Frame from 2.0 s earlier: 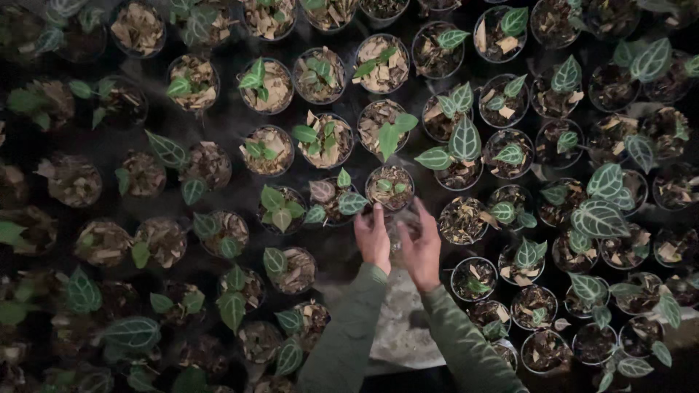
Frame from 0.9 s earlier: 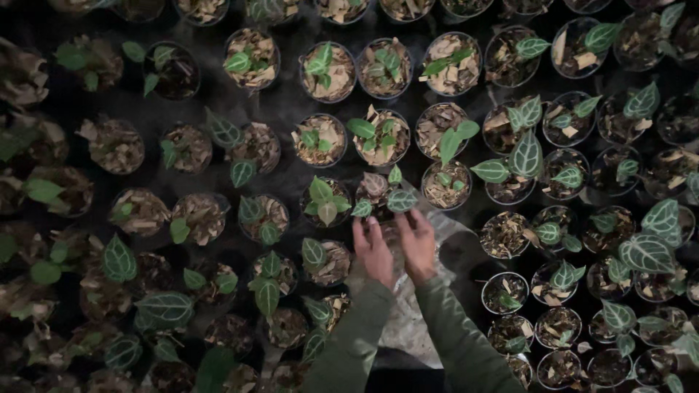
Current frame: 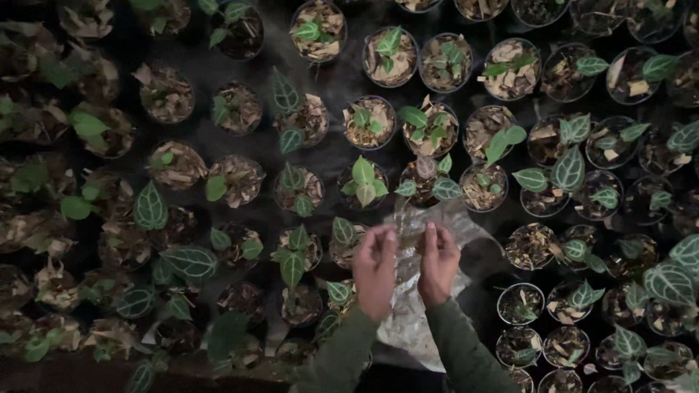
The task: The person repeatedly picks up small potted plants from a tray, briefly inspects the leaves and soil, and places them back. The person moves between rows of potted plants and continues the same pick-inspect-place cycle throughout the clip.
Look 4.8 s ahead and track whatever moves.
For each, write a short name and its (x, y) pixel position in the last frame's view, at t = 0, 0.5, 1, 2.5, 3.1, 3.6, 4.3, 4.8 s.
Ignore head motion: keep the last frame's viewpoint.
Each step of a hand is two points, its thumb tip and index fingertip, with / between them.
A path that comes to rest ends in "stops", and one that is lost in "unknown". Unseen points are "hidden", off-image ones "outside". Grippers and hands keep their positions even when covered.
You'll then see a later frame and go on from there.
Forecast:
pot with two dark white-veined leaves: (301, 120) (301, 120) (277, 151) (211, 114) stops
pot with small dark green sprout: (236, 109) (236, 109) (236, 109) (218, 111) (209, 120) (209, 120) (209, 120) (200, 106)
pot filled with bark chips: (166, 95) (166, 95) (166, 95) (166, 95) (166, 95) (117, 120) (79, 92) (79, 92)
left hand: (391, 236)/(397, 232) (252, 154)/(245, 146) (274, 162)/(271, 157) (227, 134)/(218, 140) (149, 143)/(129, 158) (142, 144)/(128, 151) (191, 139)/(190, 138) (196, 129)/(187, 124)
right hand: (431, 226)/(424, 226) (425, 212)/(417, 211) (363, 211)/(361, 200) (357, 202)/(351, 194) (348, 203)/(342, 195) (346, 208)/(339, 199) (352, 211)/(345, 202) (361, 210)/(355, 201)

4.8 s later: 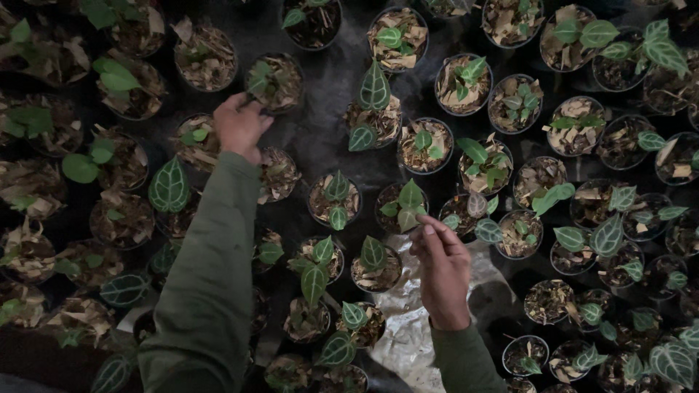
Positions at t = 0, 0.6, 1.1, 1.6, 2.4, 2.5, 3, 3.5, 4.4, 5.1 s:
pot with small dark green sprout: (274, 84) (264, 55) stops
pot with cluster of bright veined leaves: hidden hidden hidden hidden hidden hidden hidden (523, 291) (470, 254) (514, 344)
left hand: (256, 105)/(244, 96) (265, 115)/(247, 103) (367, 185)/(367, 175) (466, 261)/(471, 218) outside/(591, 369) outside outside (501, 327)/(498, 316) (445, 256)/(451, 244) (489, 321)/(487, 310)
right hand: (429, 229)/(421, 217) (436, 229)/(430, 217) (453, 230)/(446, 217) (497, 264)/(526, 246) (574, 384)/(616, 385) outside outside (537, 377)/(543, 373) (461, 255)/(467, 250) (505, 349)/(508, 345)

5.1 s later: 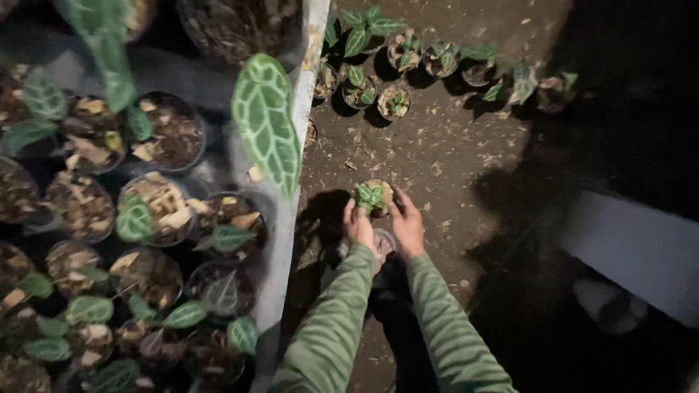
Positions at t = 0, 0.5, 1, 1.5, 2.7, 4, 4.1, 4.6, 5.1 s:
pot with cluster of bright veined leaves: (374, 198) (452, 344) outside outside outside outside stops
left hand: (360, 205)/(353, 197) (425, 334)/(416, 313) outside outside outside outside outside outside outside
right hand: (390, 203)/(395, 186) (488, 345)/(491, 311) outside outside outside outside outside outside outside

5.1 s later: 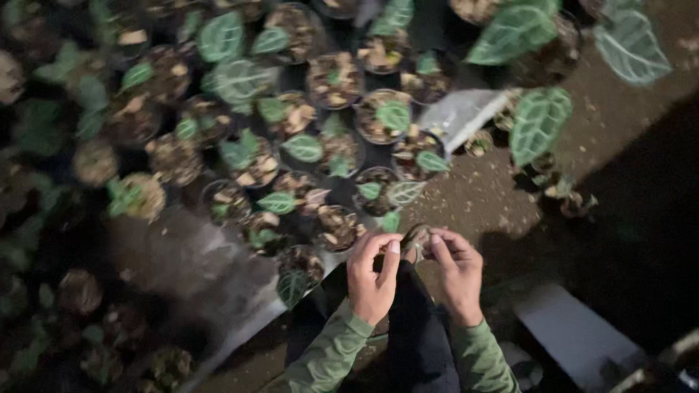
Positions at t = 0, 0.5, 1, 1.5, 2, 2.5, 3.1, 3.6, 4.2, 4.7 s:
pot with small green leaves and pale chips: hidden (490, 133) (490, 133) (490, 133) (490, 133) (482, 162) (545, 174) outside outside outside
left hand: (397, 243)/(400, 236) (493, 243)/(491, 238) (527, 209)/(523, 207) (496, 175)/(494, 174) (486, 165)/(473, 159) (481, 173)/(467, 160) (545, 173)/(537, 165) outside outside unknown
right hand: (436, 239)/(430, 232) (525, 245)/(518, 238) (570, 223)/(561, 218) (558, 187)/(552, 187) (535, 166)/(534, 157) (516, 169)/(520, 160) (582, 198)/(609, 167) outside outside unknown

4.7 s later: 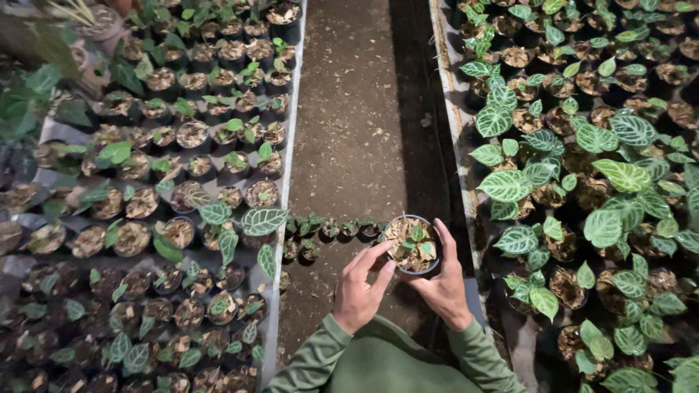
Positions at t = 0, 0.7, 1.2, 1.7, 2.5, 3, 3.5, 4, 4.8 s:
pot with small green leaves and pale chips: (412, 245) (439, 318) outside outside outside outside outside outside outside
left hand: (391, 263)/(389, 242) (401, 298)/(383, 282) (381, 342)/(361, 324) outside outside outside outside outside outside
right hand: (398, 273)/(437, 221) (413, 319)/(442, 253) (393, 361)/(411, 282) outside/(328, 360) outside outside outside outside outside

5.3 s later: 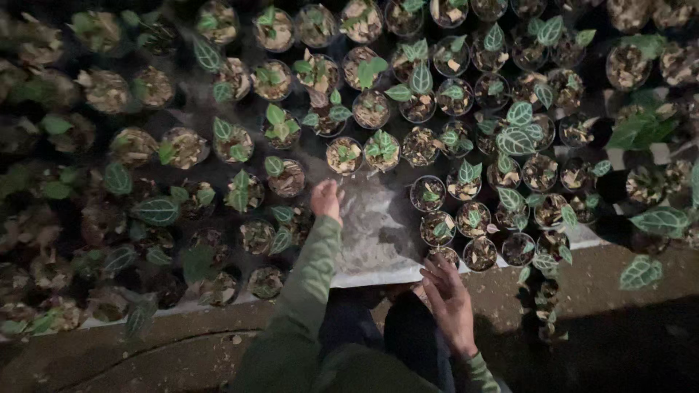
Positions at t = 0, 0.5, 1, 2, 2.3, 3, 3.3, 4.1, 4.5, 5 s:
pot with two small gray-green leaves: (233, 144) (233, 144) (233, 144) (179, 160) (150, 150) (38, 124) stops
pot with one light green leaf: (183, 147) (183, 147) (183, 147) (183, 147) (183, 147) (144, 185) (146, 183) (86, 154) (30, 131) (30, 131)
left hand: (332, 181)/(330, 181) (311, 239)/(312, 233) (211, 241)/(209, 230) (180, 168)/(177, 148) (168, 161)/(167, 141) (111, 145)/(115, 134) (118, 159)/(126, 157) (92, 148)/(96, 136) (82, 186)/(96, 189) (114, 189)/(122, 195)
right hand: (428, 283)/(439, 257) (374, 282)/(378, 250) (251, 263)/(258, 236) (203, 177)/(214, 168) (197, 175)/(219, 164) (177, 190)/(195, 184) (166, 200)/(177, 193) (127, 170)/(141, 164) (134, 217)/(148, 211) (138, 224)/(152, 222)

